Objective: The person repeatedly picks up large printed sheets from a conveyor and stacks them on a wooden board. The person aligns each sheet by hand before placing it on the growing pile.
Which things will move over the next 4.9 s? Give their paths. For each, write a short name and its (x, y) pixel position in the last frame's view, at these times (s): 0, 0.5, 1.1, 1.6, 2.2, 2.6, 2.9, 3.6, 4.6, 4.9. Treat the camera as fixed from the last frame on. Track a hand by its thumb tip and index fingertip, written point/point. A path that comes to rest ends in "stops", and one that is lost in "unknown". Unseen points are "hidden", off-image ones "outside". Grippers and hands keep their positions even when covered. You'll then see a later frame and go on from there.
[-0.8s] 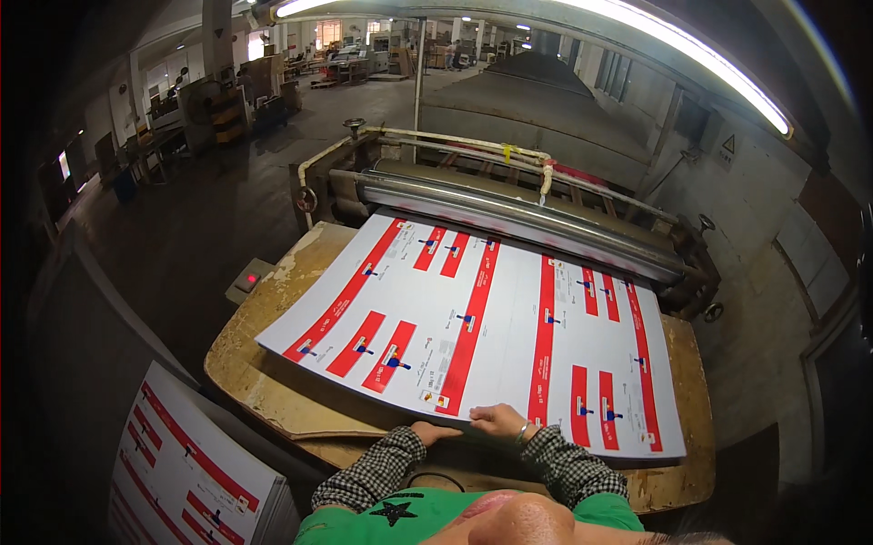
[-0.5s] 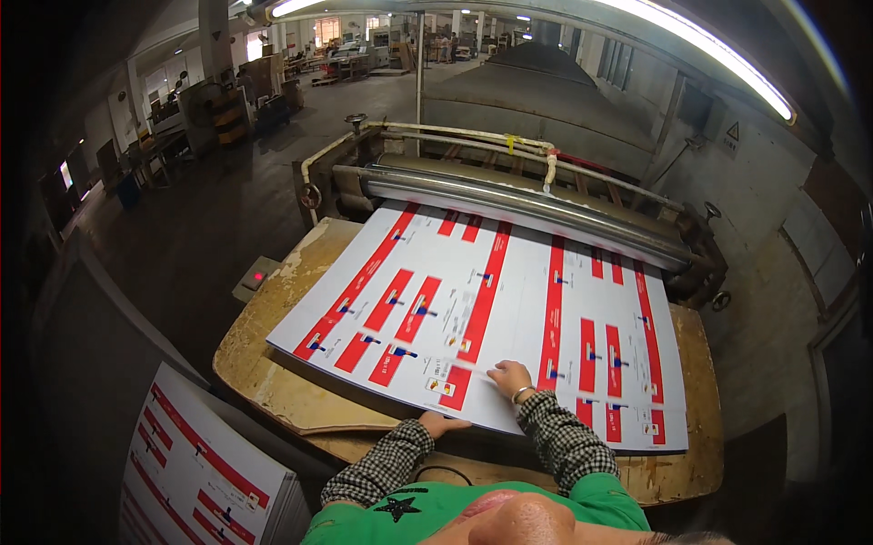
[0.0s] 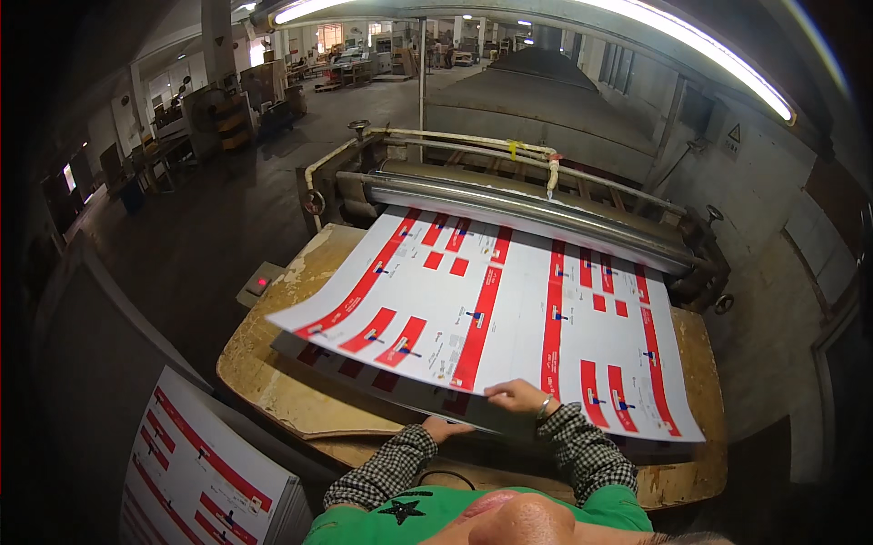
red and white printed sheet: (507, 331) (505, 316) (529, 174) (529, 174) (529, 174) hidden hidden hidden hidden hidden
red and white printed sheet: hidden hidden (498, 340) (505, 314) (529, 181) (529, 181) (529, 181) hidden hidden hidden
red and white printed sheet: hidden hidden hidden hidden (510, 339) (510, 315) (513, 310) (520, 245) (520, 245) hidden
right hand: (491, 399)/(488, 394) (480, 417)/(478, 408) (476, 423)/(475, 413) (477, 416)/(473, 407) (481, 422)/(474, 398) (483, 414)/(480, 403) (484, 410)/(483, 401) (477, 408)/(481, 404) (490, 431)/(498, 410) (496, 438)/(497, 420)

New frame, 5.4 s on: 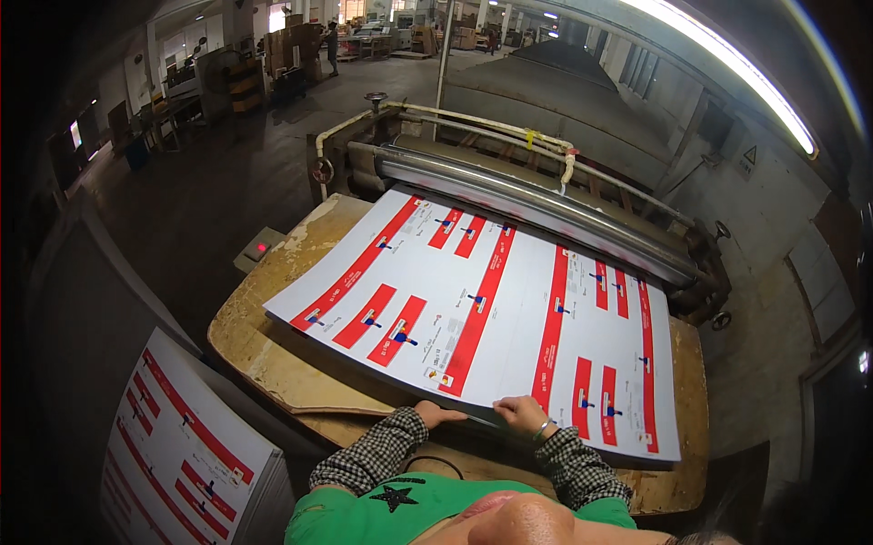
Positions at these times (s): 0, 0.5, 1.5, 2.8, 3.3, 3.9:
red and white printed sheet: (513, 307) (521, 273) (521, 273) hidden hidden hidden
red and white printed sheet: hidden (494, 362) (511, 317) (542, 162) (542, 162) hidden
red and white printed sheet: hidden hidden hidden (512, 319) (531, 274) (531, 274)
red and white printed sheet: hidden hidden hidden hidden (511, 356) (506, 297)
right hand: (498, 408)/(497, 406) (466, 427)/(468, 391) (482, 415)/(479, 408) (481, 422)/(479, 410) (468, 434)/(470, 391) (490, 378)/(485, 369)

